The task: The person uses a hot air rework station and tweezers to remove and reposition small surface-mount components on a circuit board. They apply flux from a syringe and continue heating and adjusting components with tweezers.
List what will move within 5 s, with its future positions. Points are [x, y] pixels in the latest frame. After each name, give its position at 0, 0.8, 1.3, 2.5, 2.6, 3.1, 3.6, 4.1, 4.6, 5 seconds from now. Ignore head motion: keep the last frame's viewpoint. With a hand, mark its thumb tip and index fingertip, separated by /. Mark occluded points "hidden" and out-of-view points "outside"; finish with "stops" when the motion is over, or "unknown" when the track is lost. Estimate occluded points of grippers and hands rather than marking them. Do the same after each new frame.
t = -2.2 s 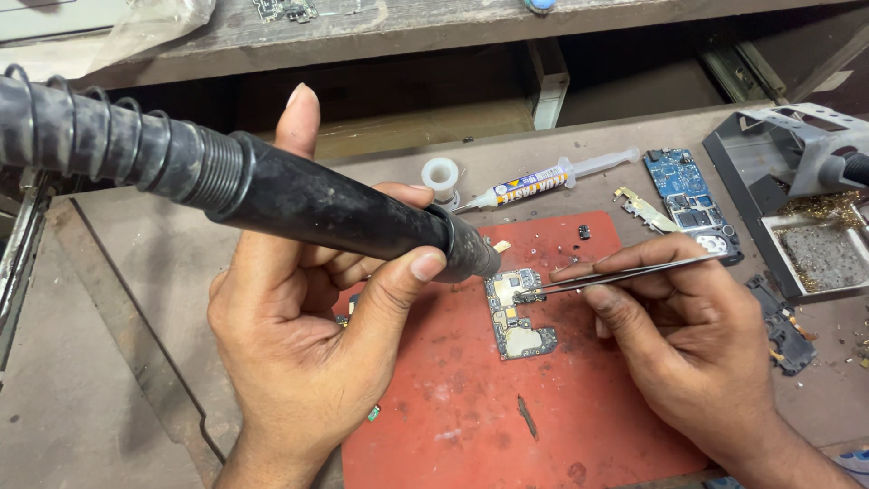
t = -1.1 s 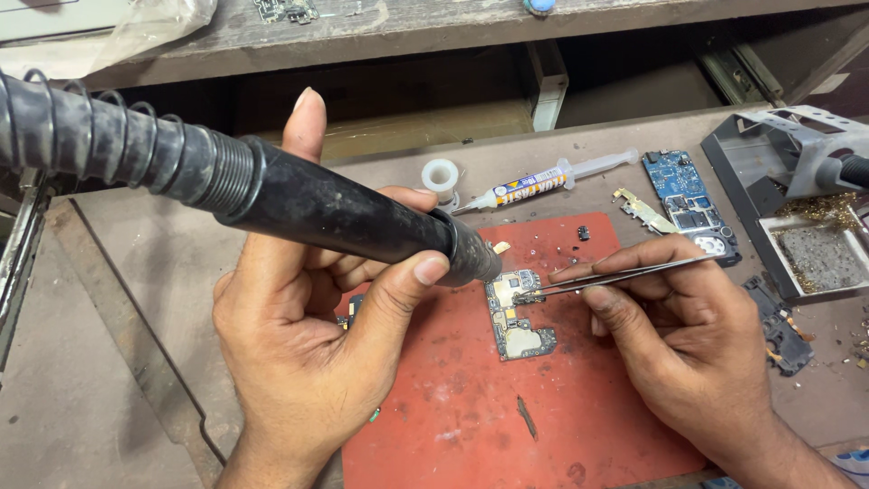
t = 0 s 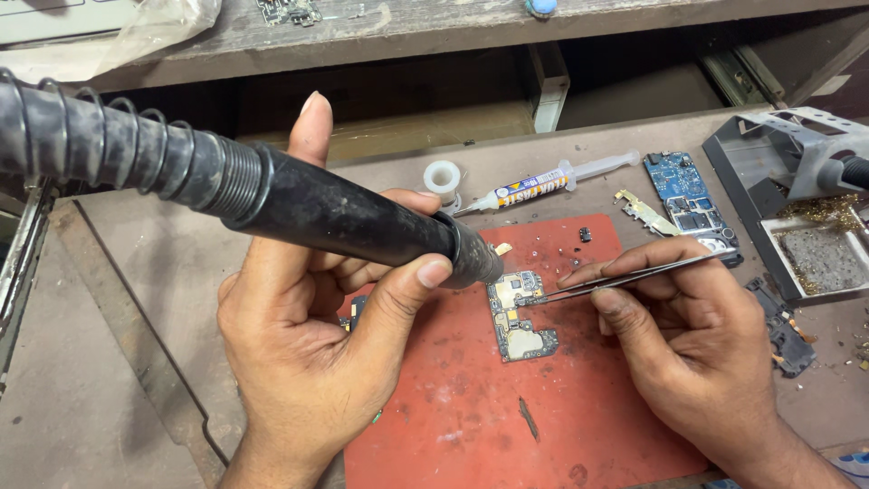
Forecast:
black hot air gun: [319, 206] [322, 209] [323, 212] [331, 214] stops
left hand: [438, 255]/[321, 129] [440, 256]/[329, 133] [432, 263]/[338, 143] [436, 273]/[335, 142] [442, 264]/[338, 134] [446, 266]/[348, 143] [438, 274]/[360, 154] [444, 270]/[381, 167] stops

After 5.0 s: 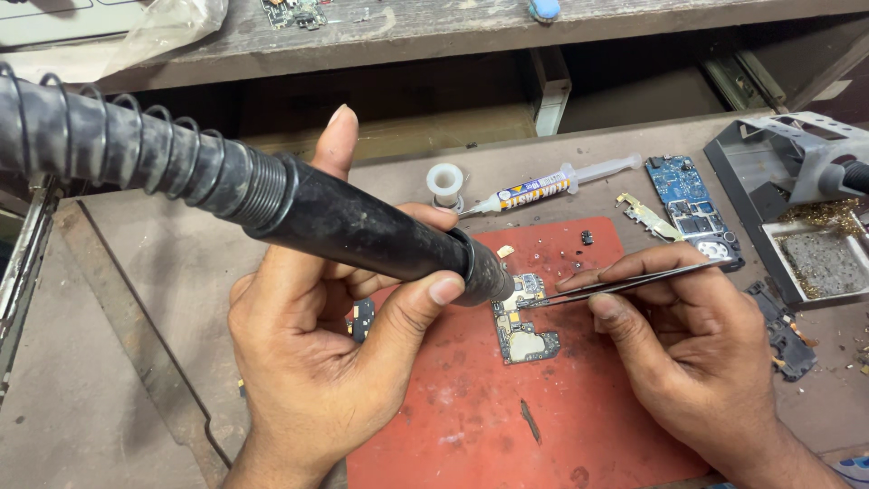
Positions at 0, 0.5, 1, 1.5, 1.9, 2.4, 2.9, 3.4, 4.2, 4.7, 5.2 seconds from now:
left hand: [451, 272]/[384, 167] [452, 272]/[382, 159] [449, 273]/[393, 188] [446, 272]/[390, 182] [441, 279]/[390, 196] [449, 270]/[381, 168] [449, 273]/[372, 162] [444, 282]/[361, 157] [449, 272]/[382, 173] [447, 287]/[393, 192] [459, 283]/[422, 214]

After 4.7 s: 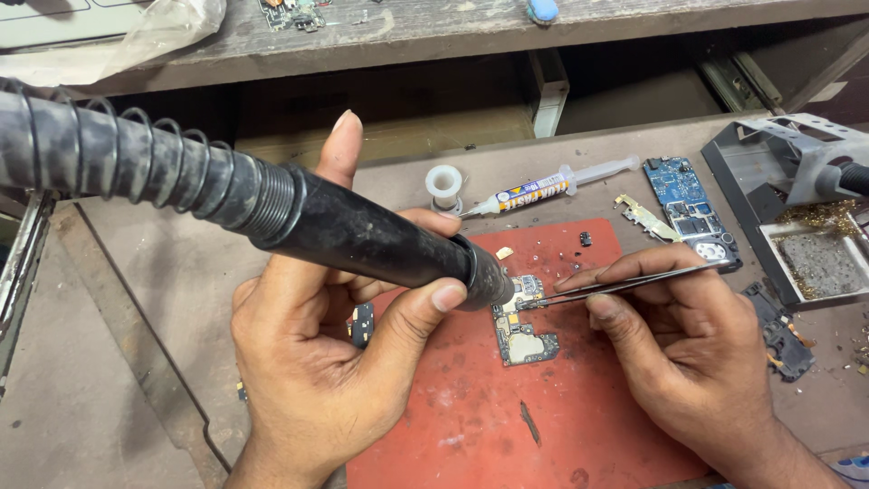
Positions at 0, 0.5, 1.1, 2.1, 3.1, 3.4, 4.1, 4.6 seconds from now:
black hot air gun: [345, 231] [352, 234] [352, 231] [334, 226] [321, 221] [319, 222] [315, 223] [310, 223]
metal tweezers: [626, 285] [624, 285] [628, 283] [630, 303] [632, 274] [630, 274] [631, 280] [625, 285]
left hand: [448, 288]/[394, 192] [460, 284]/[423, 214] [455, 285]/[395, 180] [451, 275]/[382, 163] [439, 266]/[323, 128] [427, 277]/[316, 144] [439, 268]/[336, 139] [435, 271]/[329, 146]

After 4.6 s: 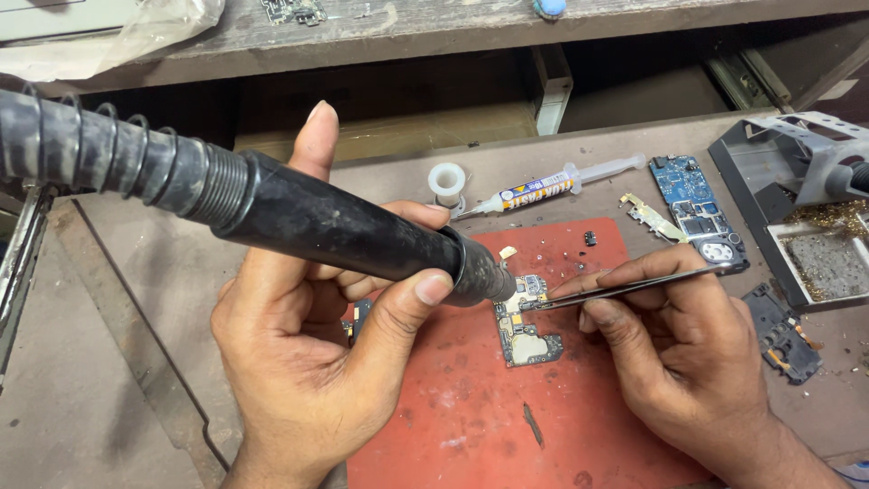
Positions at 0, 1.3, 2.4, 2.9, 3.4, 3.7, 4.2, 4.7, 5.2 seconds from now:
left hand: [439, 271]/[333, 144] [444, 274]/[350, 145] [443, 274]/[372, 164] [444, 273]/[360, 152] [446, 274]/[372, 159] [444, 274]/[382, 184] [438, 281]/[372, 179] [448, 272]/[371, 169] [448, 271]/[384, 169]

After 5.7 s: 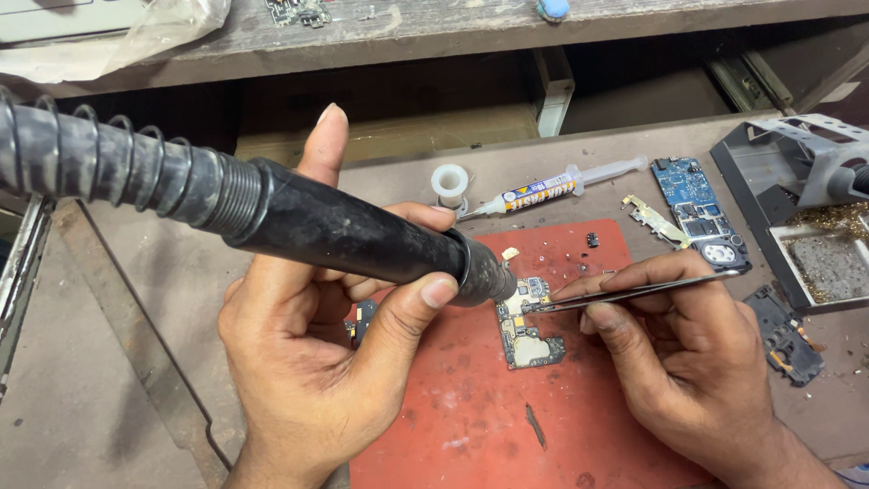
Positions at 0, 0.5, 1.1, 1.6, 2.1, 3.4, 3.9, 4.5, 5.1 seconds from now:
black hot air gun: [324, 227] [326, 227] [334, 231] [343, 234] [364, 245] [362, 239] stops
left hand: [443, 277]/[390, 192] [448, 275]/[389, 185] [457, 283]/[382, 162] [459, 283]/[390, 173] [465, 298]/[436, 233] [462, 292]/[427, 207] [464, 287]/[411, 181] [468, 277]/[401, 147] [464, 283]/[387, 150]

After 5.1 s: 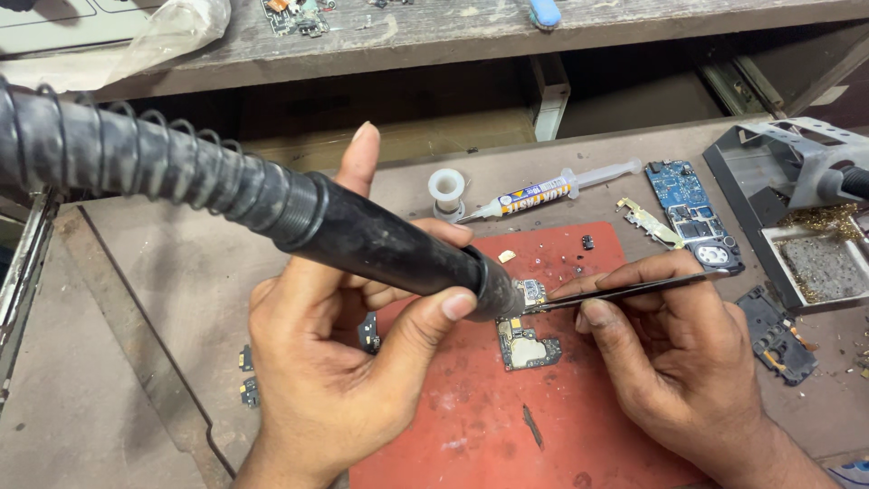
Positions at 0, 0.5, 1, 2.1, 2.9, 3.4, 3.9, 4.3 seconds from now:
left hand: [460, 288]/[384, 157] [461, 302]/[382, 167] [455, 297]/[402, 192] [464, 292]/[406, 177] [466, 293]/[396, 162] [464, 296]/[392, 166] [458, 293]/[396, 180] [461, 287]/[381, 157]

